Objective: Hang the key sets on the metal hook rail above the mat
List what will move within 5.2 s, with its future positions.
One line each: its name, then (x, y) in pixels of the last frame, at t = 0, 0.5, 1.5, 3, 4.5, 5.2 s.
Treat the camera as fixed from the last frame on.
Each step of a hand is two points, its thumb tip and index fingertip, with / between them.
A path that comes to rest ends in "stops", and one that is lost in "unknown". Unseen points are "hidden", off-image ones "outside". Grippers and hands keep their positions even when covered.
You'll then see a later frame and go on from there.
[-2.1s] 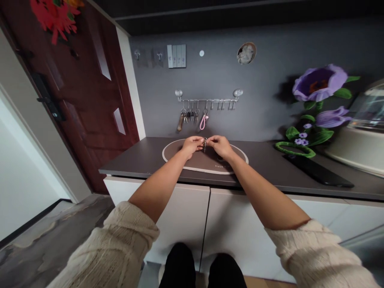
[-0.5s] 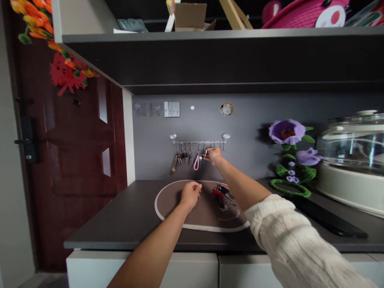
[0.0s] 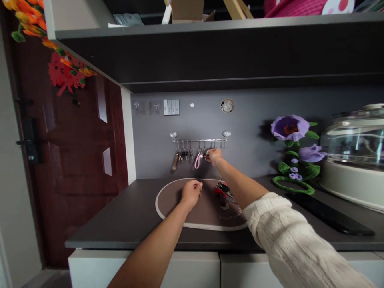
key set with red tag: (218, 191) (218, 191) (218, 191) (212, 187) (208, 176) (212, 178)
left hand: (201, 184)/(202, 188) (201, 185)/(202, 188) (211, 188)/(212, 187) (209, 183)/(208, 182) (202, 168)/(202, 166) (207, 173)/(205, 174)

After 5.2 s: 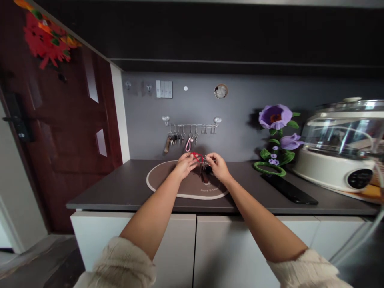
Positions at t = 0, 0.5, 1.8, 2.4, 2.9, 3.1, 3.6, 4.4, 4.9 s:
key set with red tag: (198, 158) (203, 158) (201, 138) (202, 141) stops
left hand: (195, 155)/(193, 155) (203, 161)/(202, 159) (193, 162)/(194, 165) (193, 162)/(194, 165) (194, 161)/(195, 164) (195, 162)/(196, 164) (198, 167)/(199, 166) (202, 168)/(202, 168) (200, 163)/(202, 164)
right hand: (207, 157)/(206, 159) (210, 152)/(209, 155) (206, 131)/(204, 132) (205, 135)/(203, 136) (206, 140)/(206, 141) (207, 143)/(206, 143) (210, 158)/(208, 157) (210, 164)/(208, 164) (209, 162)/(207, 163)

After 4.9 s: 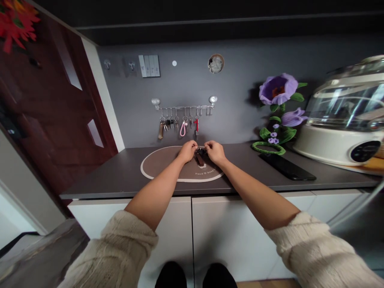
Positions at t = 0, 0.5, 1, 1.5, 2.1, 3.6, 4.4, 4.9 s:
black keys with brown fob: (200, 156) (200, 154) (199, 153) (198, 154) (199, 148) (205, 122) (203, 124) (202, 126)
left hand: (196, 147)/(198, 147) (197, 143)/(199, 144) (196, 142)/(199, 142) (197, 141)/(199, 140) (200, 138)/(200, 138) (193, 140)/(195, 145) stops
right hand: (206, 145)/(203, 146) (202, 146)/(201, 144) (202, 145)/(200, 145) (201, 144)/(202, 146) (205, 138)/(205, 140) (206, 112)/(206, 115) (205, 114)/(204, 115) (206, 117)/(205, 118)

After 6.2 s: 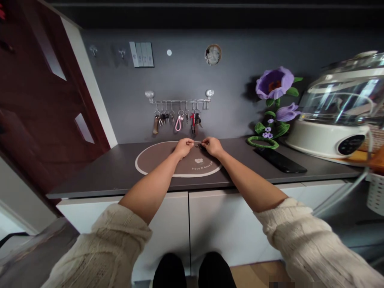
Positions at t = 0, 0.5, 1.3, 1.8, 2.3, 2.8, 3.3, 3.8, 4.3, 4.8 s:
dark keys on large ring: (202, 146) (198, 147) (197, 144) (203, 141) (204, 134) (206, 113) (205, 111) (205, 115) (204, 117) (203, 117)
right hand: (202, 144)/(202, 144) (201, 145)/(201, 146) (200, 140)/(201, 142) (202, 135)/(203, 138) (206, 130)/(206, 132) (209, 112)/(208, 112) (208, 107)/(206, 107) (208, 110)/(206, 111) (208, 113)/(207, 114) (210, 123)/(208, 123)

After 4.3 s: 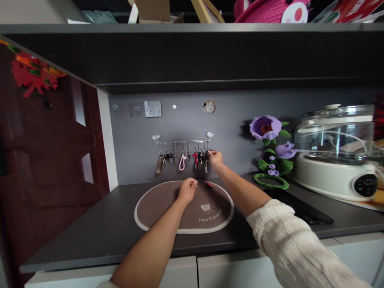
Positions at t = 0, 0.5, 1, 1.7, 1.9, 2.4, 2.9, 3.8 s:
key with reddish-pink fob: (209, 185) (209, 185) (209, 185) (203, 184) (201, 186) (198, 184) stops
right hand: (209, 152)/(207, 153) (211, 162)/(210, 163) (206, 182)/(207, 182) (204, 182)/(202, 182) (203, 181)/(201, 183) (199, 180)/(198, 181) stops

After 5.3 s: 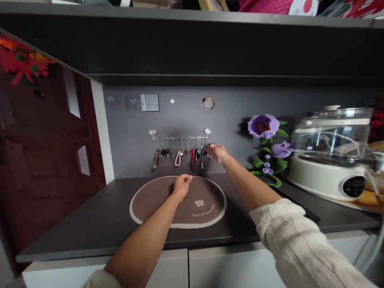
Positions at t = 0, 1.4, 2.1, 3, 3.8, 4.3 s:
black smartphone: (300, 208) (300, 208) (300, 208) (278, 200) (221, 184) (180, 168)
left hand: (192, 176)/(193, 180) (192, 174)/(189, 170) (166, 222)/(149, 181) (210, 199)/(208, 197) (206, 181)/(214, 186) (173, 162)/(175, 162)
right hand: (210, 147)/(209, 146) (206, 161)/(206, 161) (194, 212)/(208, 176) (267, 203)/(283, 191) (222, 193)/(238, 172) (184, 172)/(188, 159)

